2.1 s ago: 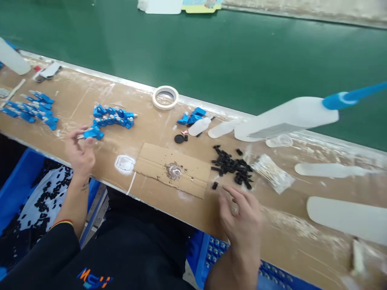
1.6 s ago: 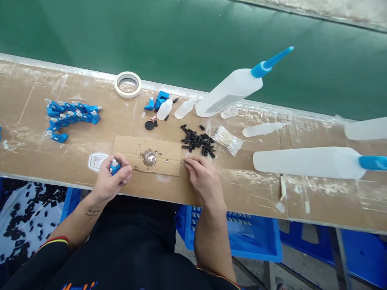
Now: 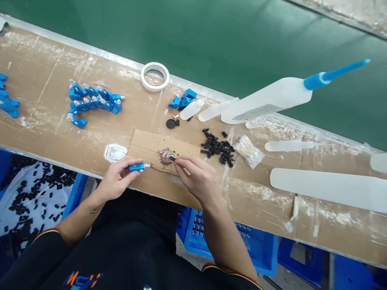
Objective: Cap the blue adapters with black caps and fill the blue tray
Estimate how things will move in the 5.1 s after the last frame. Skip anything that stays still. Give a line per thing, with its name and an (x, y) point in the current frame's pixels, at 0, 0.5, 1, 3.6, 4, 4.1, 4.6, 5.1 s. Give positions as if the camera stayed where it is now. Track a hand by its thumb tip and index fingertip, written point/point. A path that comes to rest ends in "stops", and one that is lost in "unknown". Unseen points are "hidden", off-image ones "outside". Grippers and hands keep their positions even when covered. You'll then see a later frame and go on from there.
blue adapter with white tip: (138, 168) (153, 176) (159, 189) hidden hidden hidden hidden hidden
blue adapter with white tip: hidden hidden hidden hidden (129, 135) (140, 144) (144, 170) (175, 176)
small black cap: (172, 159) (180, 173) (165, 187) hidden hidden hidden hidden hidden
small black cap: hidden hidden hidden hidden hidden hidden (238, 162) (191, 190)
left hand: (140, 173)/(142, 160) (156, 180)/(151, 175) (165, 194)/(172, 186) unknown
right hand: (179, 164)/(173, 165) (181, 176)/(177, 176) (171, 191)/(165, 192) (220, 225)/(223, 224) (276, 214)/(273, 219) (261, 184)/(257, 186) (236, 162)/(231, 163) (195, 189)/(186, 189)

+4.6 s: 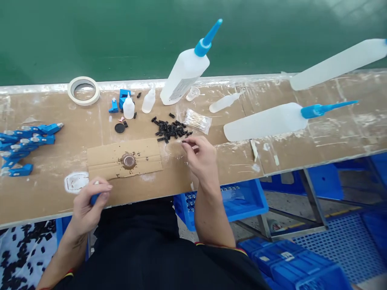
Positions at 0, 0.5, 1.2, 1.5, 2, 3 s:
blue adapter with white tip: (95, 197) (129, 186) (120, 194) (111, 203) (89, 190) (115, 192)
small black cap: (184, 142) (146, 192) (131, 192) (126, 195) (130, 164) (119, 195)
left hand: (110, 193)/(111, 188) (145, 187)/(150, 187) (129, 185)/(133, 193) (124, 196)/(128, 197) (95, 193)/(88, 179) (115, 192)/(126, 187)
right hand: (182, 143)/(181, 144) (146, 191)/(147, 191) (134, 193)/(128, 196) (131, 198)/(123, 201) (137, 166)/(133, 168) (125, 195)/(118, 201)

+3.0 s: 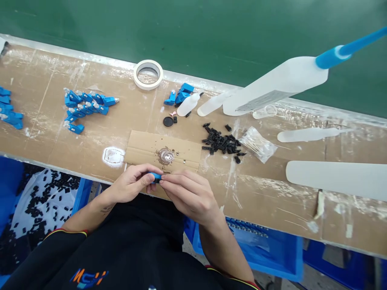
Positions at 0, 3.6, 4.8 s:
blue adapter with white tip: (75, 127) hidden (153, 191)
right hand: (164, 184)/(157, 187) (283, 238)/(281, 242) (174, 191)/(176, 190)

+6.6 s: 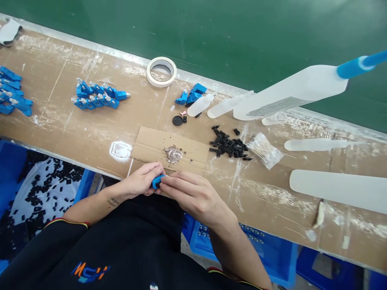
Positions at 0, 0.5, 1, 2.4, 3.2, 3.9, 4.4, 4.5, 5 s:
blue adapter with white tip: (158, 182) (168, 192) hidden hidden hidden hidden hidden hidden hidden
small black cap: hidden hidden hidden hidden hidden hidden (250, 158) (246, 157) (255, 179)
left hand: (168, 165)/(163, 179) (173, 201)/(169, 192) (181, 212)/(174, 213) unknown
right hand: (164, 189)/(162, 190) (181, 197)/(178, 184) (197, 217)/(186, 216) (258, 244)/(263, 245) unknown

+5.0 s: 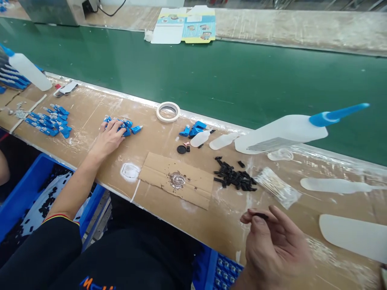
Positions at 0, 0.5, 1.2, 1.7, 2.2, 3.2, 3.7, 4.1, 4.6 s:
blue adapter with white tip: (123, 129) (147, 179) (165, 201) (161, 203) (140, 177) (164, 189) (167, 195) (173, 211) (193, 245)
small black cap: (260, 216) (239, 212) (209, 221) (201, 200) (194, 183) (188, 197) (173, 200) hidden hidden
left hand: (124, 135)/(128, 133) (141, 168)/(137, 169) (168, 184)/(164, 185) (182, 205)/(177, 211) (142, 184)/(140, 167) (160, 186)/(163, 179) (173, 200)/(173, 194) (177, 220)/(180, 212) (193, 244)/(195, 257)
right hand: (253, 216)/(266, 210) (241, 214)/(241, 208) (208, 223)/(211, 226) (180, 212)/(180, 210) (198, 190)/(195, 190) (189, 199)/(188, 199) (177, 206)/(171, 206) (180, 215)/(180, 210) (202, 244)/(192, 238)

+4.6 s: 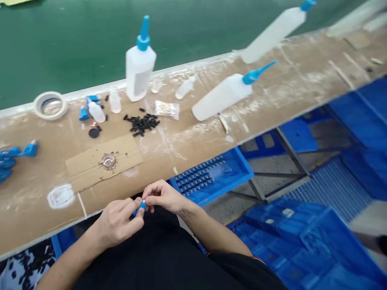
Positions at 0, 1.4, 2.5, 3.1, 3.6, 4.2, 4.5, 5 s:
blue adapter with white tip: (30, 150) (30, 150) (49, 198) (87, 214) (70, 196) (78, 192) (97, 187) (107, 193)
small black cap: hidden hidden (142, 162) (106, 198) (106, 168) (107, 169) (117, 172) (113, 190)
left hand: (138, 209)/(145, 216) (38, 167)/(20, 158) (43, 201)/(49, 183) (108, 202)/(107, 200) (74, 202)/(70, 186) (76, 200)/(76, 179) (88, 191)/(103, 174) (102, 187)/(122, 180)
right hand: (142, 203)/(141, 202) (236, 152)/(236, 151) (141, 166)/(137, 157) (112, 201)/(100, 207) (114, 167)/(107, 171) (114, 169)/(109, 173) (118, 176)/(118, 173) (121, 189)/(108, 195)

